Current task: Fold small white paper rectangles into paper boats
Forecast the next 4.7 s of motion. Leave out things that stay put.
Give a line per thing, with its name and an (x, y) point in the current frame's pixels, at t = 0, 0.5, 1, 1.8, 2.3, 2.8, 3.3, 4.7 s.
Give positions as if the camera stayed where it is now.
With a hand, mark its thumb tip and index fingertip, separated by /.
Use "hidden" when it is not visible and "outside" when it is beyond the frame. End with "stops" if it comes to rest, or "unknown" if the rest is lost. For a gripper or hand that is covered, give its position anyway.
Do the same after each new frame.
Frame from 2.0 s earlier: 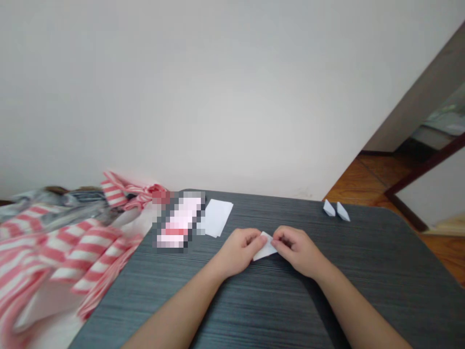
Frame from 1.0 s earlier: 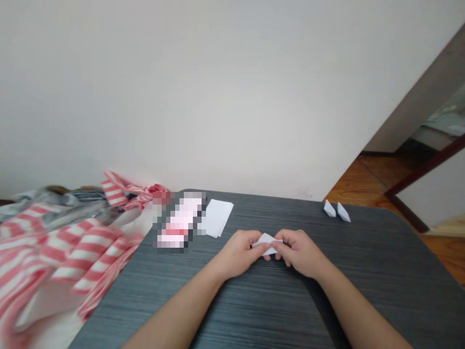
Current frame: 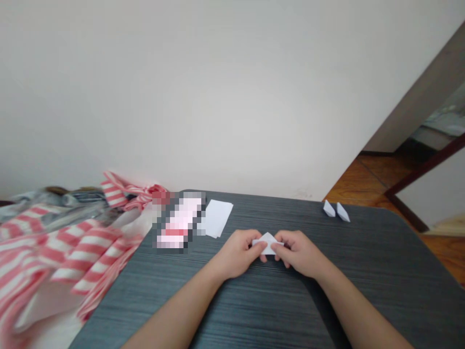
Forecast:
folded white paper: (268, 243) (272, 241) (269, 240) (270, 228) (262, 231) (266, 244) (267, 239) (264, 237)
left hand: (267, 244)/(266, 256) (266, 240)/(264, 255) (264, 238)/(262, 253) (259, 228)/(253, 229) (266, 237)/(267, 239) (266, 241)/(258, 252) (265, 236)/(264, 248) (269, 246)/(267, 250)
right hand: (272, 246)/(276, 256) (274, 243)/(280, 254) (276, 239)/(282, 253) (280, 232)/(279, 239) (272, 248)/(262, 242) (274, 240)/(280, 248) (275, 242)/(285, 251) (275, 240)/(274, 246)

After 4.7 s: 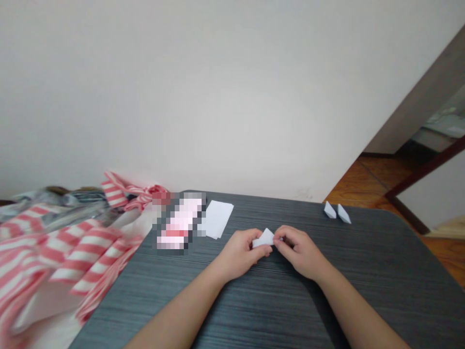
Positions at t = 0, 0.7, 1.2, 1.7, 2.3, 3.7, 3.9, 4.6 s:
left hand: (270, 247)/(268, 252) (266, 239)/(265, 254) (267, 240)/(267, 255) (267, 244)/(266, 259) (268, 243)/(267, 261) (268, 247)/(269, 260) (267, 243)/(267, 257) (264, 236)/(264, 249)

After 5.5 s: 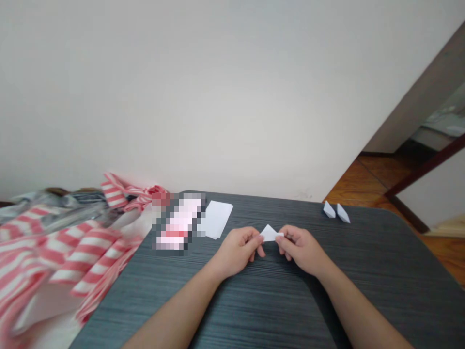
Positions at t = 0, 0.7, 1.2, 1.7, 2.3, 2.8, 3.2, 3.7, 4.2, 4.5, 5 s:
left hand: (265, 237)/(262, 252) (265, 241)/(265, 242) (265, 239)/(267, 243) (265, 240)/(266, 243) (264, 236)/(263, 246) (263, 233)/(262, 242) (266, 237)/(265, 244) (268, 244)/(269, 244) (266, 240)/(267, 245) (266, 240)/(266, 235) (265, 240)/(267, 247)
right hand: (277, 238)/(280, 247) (278, 236)/(282, 249) (279, 236)/(279, 245) (278, 238)/(280, 246) (278, 234)/(279, 239) (275, 240)/(265, 240) (274, 241)/(271, 243) (274, 238)/(272, 248) (272, 241)/(272, 247) (274, 238)/(274, 246) (272, 242)/(270, 237)

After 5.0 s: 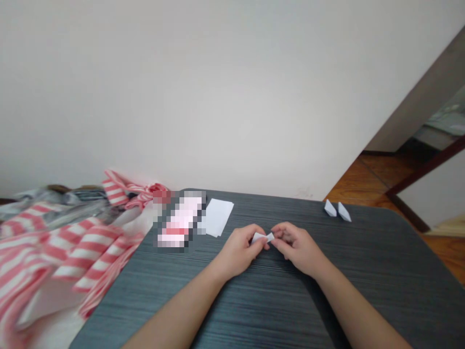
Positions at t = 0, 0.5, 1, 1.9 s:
right hand: (273, 242)/(271, 236) (274, 243)/(272, 250) (275, 243)/(273, 251) (275, 241)/(269, 246)

